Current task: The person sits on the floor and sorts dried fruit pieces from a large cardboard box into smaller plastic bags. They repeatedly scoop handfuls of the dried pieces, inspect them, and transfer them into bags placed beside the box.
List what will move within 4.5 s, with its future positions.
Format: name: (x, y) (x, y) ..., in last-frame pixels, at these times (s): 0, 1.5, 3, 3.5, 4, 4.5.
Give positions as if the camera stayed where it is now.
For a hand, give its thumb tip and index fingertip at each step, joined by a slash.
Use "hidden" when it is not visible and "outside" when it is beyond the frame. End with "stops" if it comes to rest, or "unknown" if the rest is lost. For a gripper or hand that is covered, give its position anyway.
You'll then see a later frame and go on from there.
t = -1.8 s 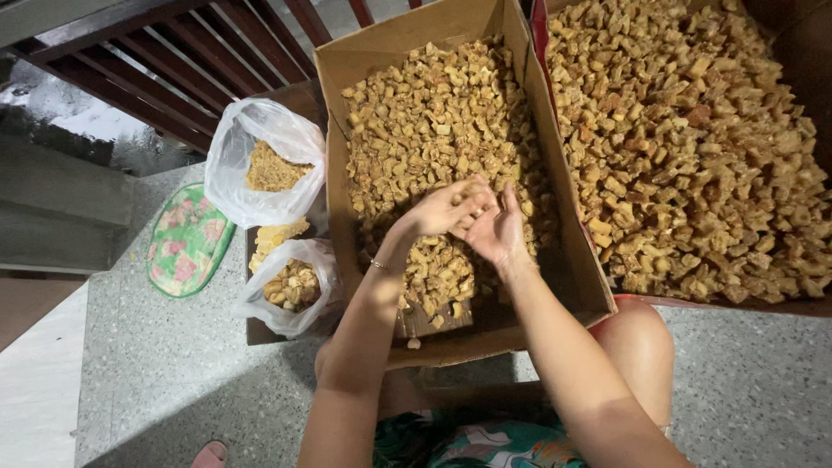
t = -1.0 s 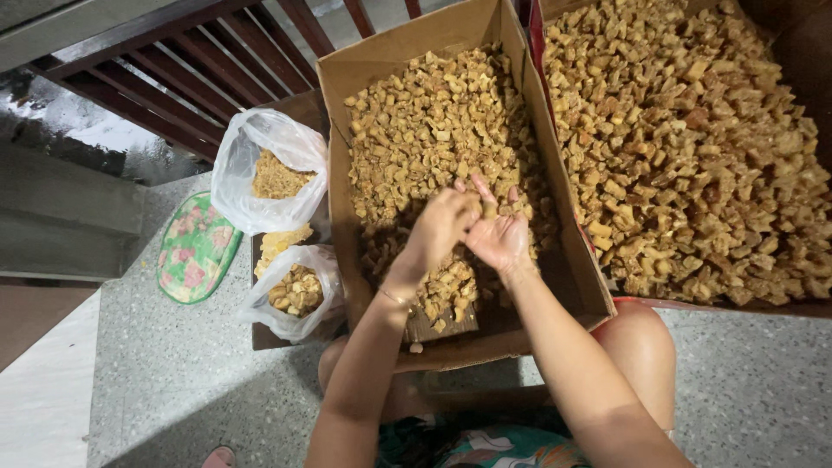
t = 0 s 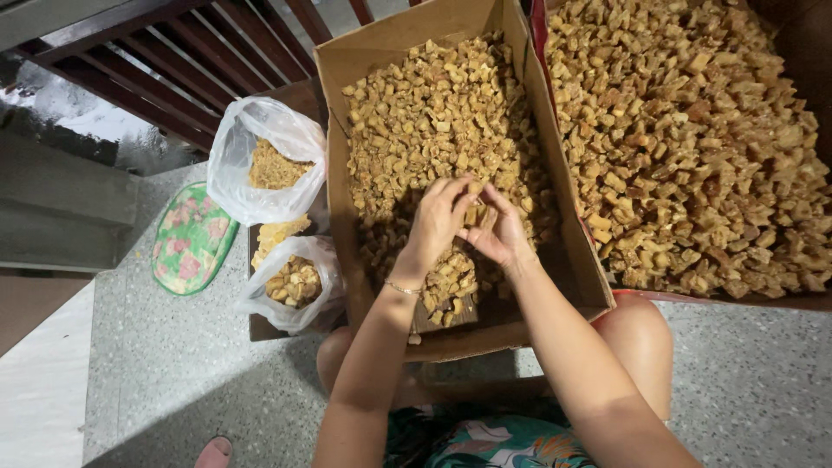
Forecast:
handful of dried fruit pieces: (480, 212) (498, 206) (491, 203) (491, 205) (488, 210) (512, 199)
left hand: (470, 195)/(469, 176) (446, 226)/(441, 204) (452, 217)/(442, 196) (455, 195)/(446, 179) (457, 202)/(453, 184) (427, 235)/(430, 223)
right hand: (490, 181)/(470, 181) (516, 180)/(499, 175) (533, 175)/(485, 161) (529, 175)/(481, 166) (521, 175)/(470, 171) (552, 175)/(513, 160)

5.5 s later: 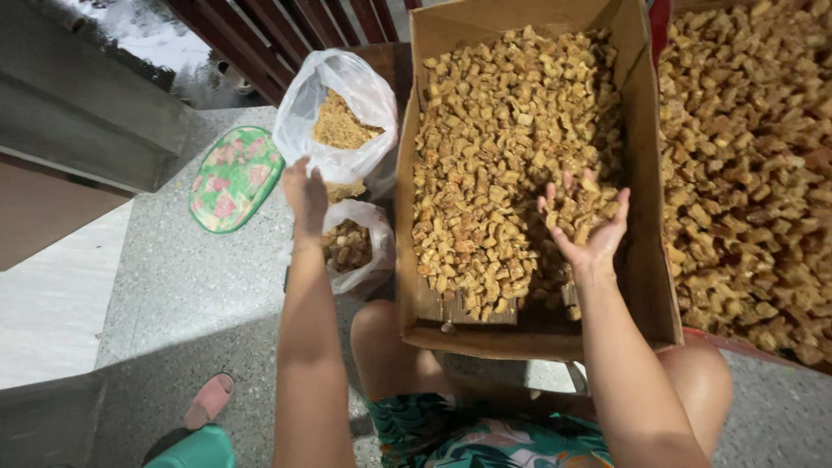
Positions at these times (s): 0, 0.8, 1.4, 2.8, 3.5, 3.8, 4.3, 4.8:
handful of dried fruit pieces: hidden hidden hidden hidden (556, 213) (560, 214) (572, 210) (569, 212)
left hand: (316, 169)/(308, 159) (504, 226)/(503, 213) (588, 170)/(590, 160) (544, 283)/(542, 233) (574, 186)/(574, 183) (574, 173)/(582, 178) (479, 205)/(468, 174) (475, 224)/(467, 208)
right hand: (630, 188)/(589, 174) (621, 191)/(575, 169) (621, 189)/(562, 171) (732, 122)/(725, 132) (598, 190)/(553, 174) (600, 193)/(559, 172) (617, 195)/(588, 168) (615, 195)/(584, 171)

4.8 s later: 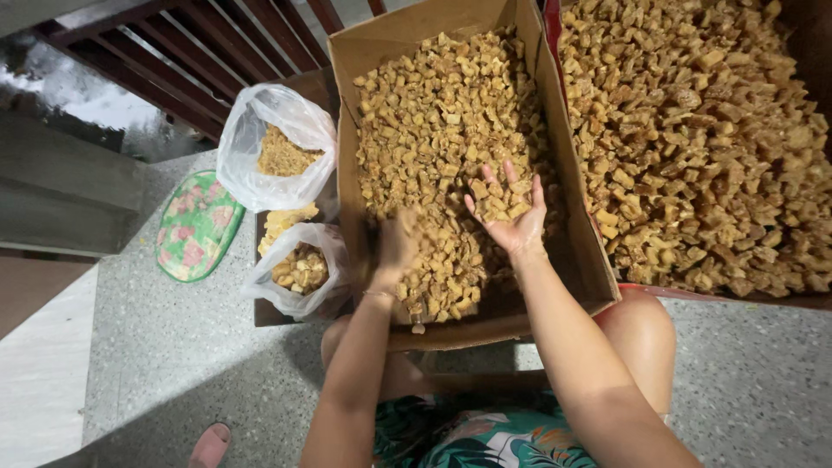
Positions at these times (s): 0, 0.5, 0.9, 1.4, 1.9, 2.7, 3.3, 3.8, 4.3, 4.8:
handful of dried fruit pieces: (502, 199) (495, 204) (495, 203) (492, 208) (497, 199) (602, 109) hidden hidden hidden hidden
handful of dried fruit pieces: hidden hidden hidden hidden hidden hidden (468, 195) (492, 198) (517, 200) (511, 201)
left hand: (422, 226)/(413, 212) (487, 154)/(487, 144) (503, 153)/(518, 145) (490, 191)/(496, 182) (454, 158)/(456, 148) (490, 198)/(464, 153) (467, 203)/(460, 182) (478, 202)/(487, 178) (475, 240)/(456, 196) (447, 197)/(441, 178)
right hand: (539, 176)/(507, 159) (528, 175)/(488, 163) (524, 174)/(482, 167) (515, 173)/(479, 168) (523, 172)/(490, 162) (630, 83)/(605, 91) (494, 177)/(463, 183) (520, 172)/(470, 168) (541, 179)/(512, 167) (530, 183)/(505, 163)

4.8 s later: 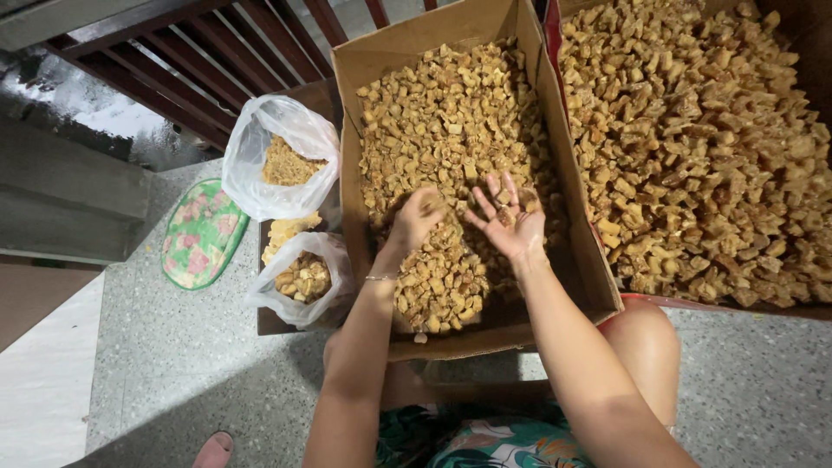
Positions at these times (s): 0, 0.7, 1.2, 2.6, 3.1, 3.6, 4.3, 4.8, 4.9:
left hand: (445, 204)/(440, 185) (485, 184)/(486, 162) (456, 194)/(466, 194) (394, 198)/(391, 194) (405, 204)/(380, 180) (475, 286)/(457, 241) (480, 215)/(485, 203) (454, 183)/(466, 161) (446, 186)/(456, 164)
right hand: (529, 190)/(503, 170) (522, 183)/(490, 168) (523, 182)/(490, 169) (540, 168)/(514, 171) (787, 43)/(746, 61) (512, 177)/(504, 179) (516, 188)/(481, 187) (532, 183)/(495, 166) (534, 181)/(495, 165)

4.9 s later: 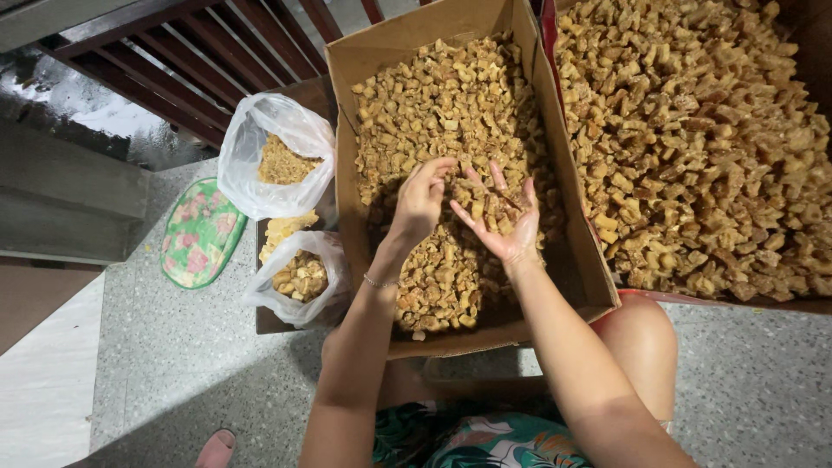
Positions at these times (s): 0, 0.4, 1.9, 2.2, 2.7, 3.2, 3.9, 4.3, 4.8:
handful of dried fruit pieces: (491, 204) (500, 208) (479, 221) (488, 207) (496, 200) (627, 105) hidden hidden hidden
left hand: (443, 182)/(453, 160) (460, 198)/(459, 180) (464, 186)/(467, 179) (461, 175)/(466, 171) (447, 185)/(457, 171) (457, 331)/(428, 262) (463, 224)/(462, 216) (503, 176)/(504, 165) (467, 212)/(480, 190)
right hand: (532, 177)/(492, 160) (529, 177)/(492, 164) (486, 188)/(467, 192) (509, 182)/(486, 173) (522, 182)/(499, 166) (703, 66)/(652, 52) (523, 176)/(504, 174) (524, 177)/(482, 176) (526, 178)/(480, 171)

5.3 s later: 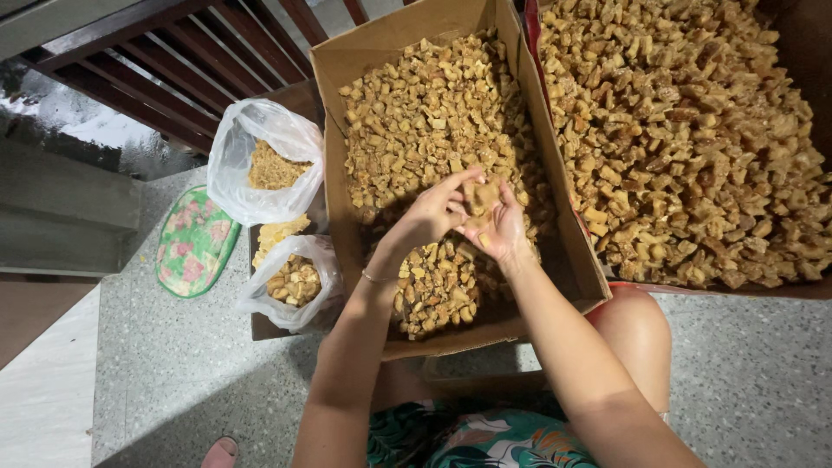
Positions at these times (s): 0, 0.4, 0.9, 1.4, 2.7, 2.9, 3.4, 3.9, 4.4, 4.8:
handful of dried fruit pieces: (481, 203) (525, 189) (507, 197) (491, 206) (530, 183) (684, 130) hidden hidden hidden hidden
left hand: (464, 215)/(483, 169) (473, 234)/(480, 216) (446, 249)/(453, 227) (497, 179)/(499, 176) (418, 192)/(417, 176) (426, 207)/(409, 183) (508, 236)/(500, 191) (416, 194)/(419, 187) (467, 177)/(481, 178) (441, 250)/(417, 219)
right hand: (505, 176)/(464, 172) (551, 166)/(525, 151) (532, 170)/(510, 153) (511, 182)/(480, 167) (558, 151)/(541, 156) (743, 99)/(709, 105) (584, 134)/(608, 112) (495, 179)/(485, 175) (501, 175)/(470, 165) (507, 178)/(483, 164)

